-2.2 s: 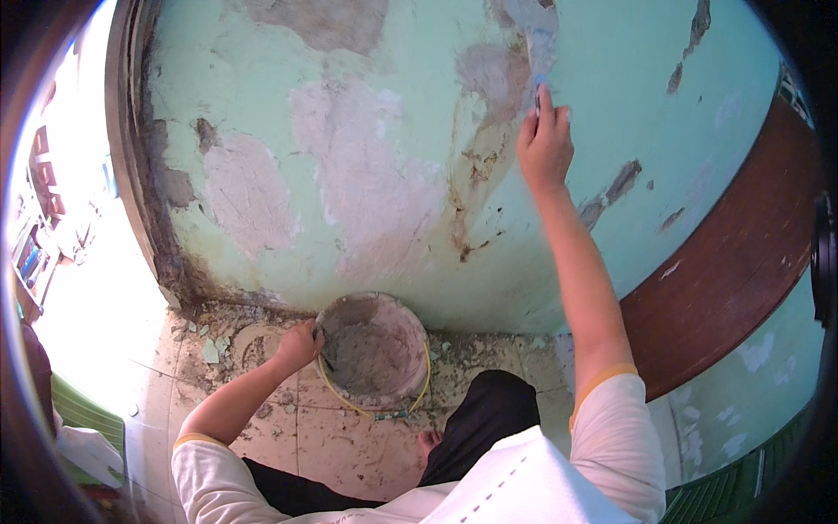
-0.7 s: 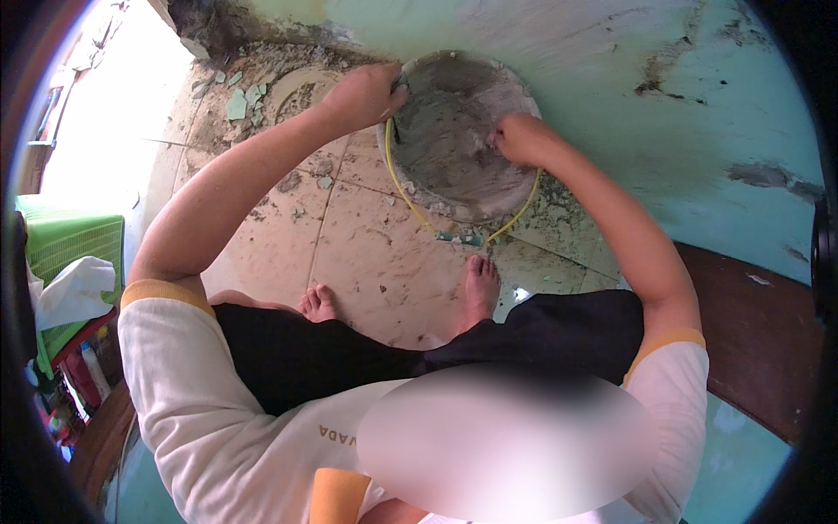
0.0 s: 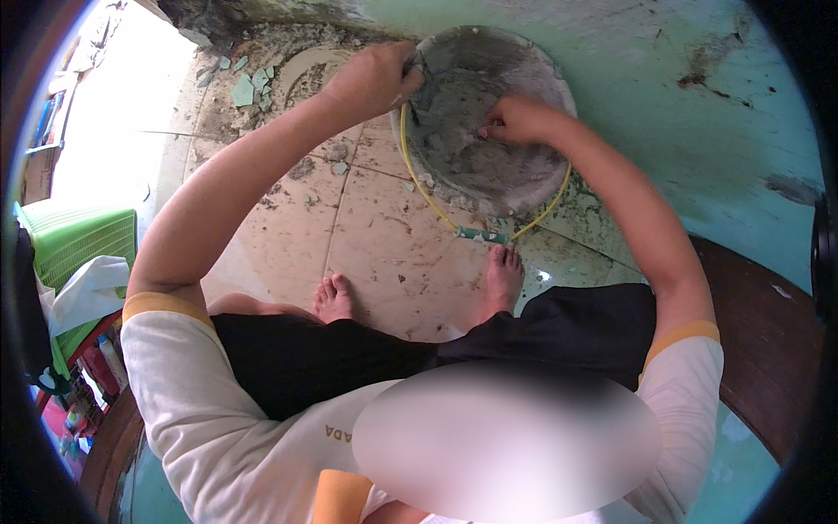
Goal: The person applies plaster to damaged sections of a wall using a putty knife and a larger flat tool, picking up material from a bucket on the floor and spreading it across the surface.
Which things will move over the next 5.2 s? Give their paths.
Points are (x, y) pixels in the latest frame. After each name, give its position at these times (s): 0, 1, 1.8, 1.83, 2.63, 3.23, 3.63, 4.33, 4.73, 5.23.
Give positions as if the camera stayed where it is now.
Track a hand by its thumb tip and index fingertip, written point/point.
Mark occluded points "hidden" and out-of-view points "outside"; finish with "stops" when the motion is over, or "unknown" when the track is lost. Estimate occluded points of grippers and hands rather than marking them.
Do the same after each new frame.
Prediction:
putty knife with blue and black handle: (479, 131) (464, 126) (573, 122) (579, 118) hidden hidden hidden hidden hidden hidden
left hand: (417, 70)/(404, 60) outside/(365, 10) unknown
right hand: (489, 132)/(491, 127) (494, 121)/(494, 113) (599, 169)/(606, 147) (606, 167)/(613, 145) unknown

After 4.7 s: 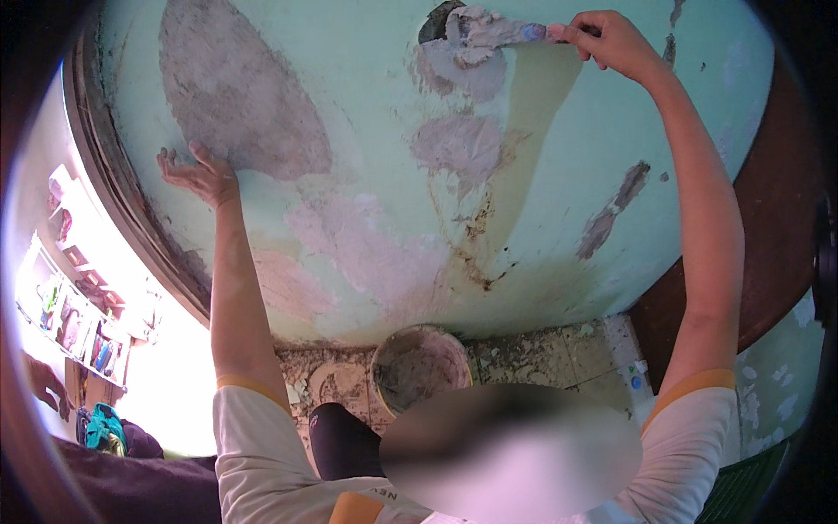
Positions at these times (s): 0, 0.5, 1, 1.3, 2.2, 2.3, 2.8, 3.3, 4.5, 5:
putty knife with blue and black handle: (516, 31) (522, 31) (561, 25) (527, 72) (519, 62) (507, 55) (532, 15) (529, 53) (526, 84) (508, 105)
right hand: (552, 30)/(576, 48) (559, 27)/(584, 44) (597, 28)/(613, 42) (566, 62)/(581, 67) (563, 45)/(575, 51) (548, 42)/(563, 48) (571, 12)/(586, 23) (573, 47)/(583, 55) (562, 105)/(569, 121) (541, 130)/(542, 145)

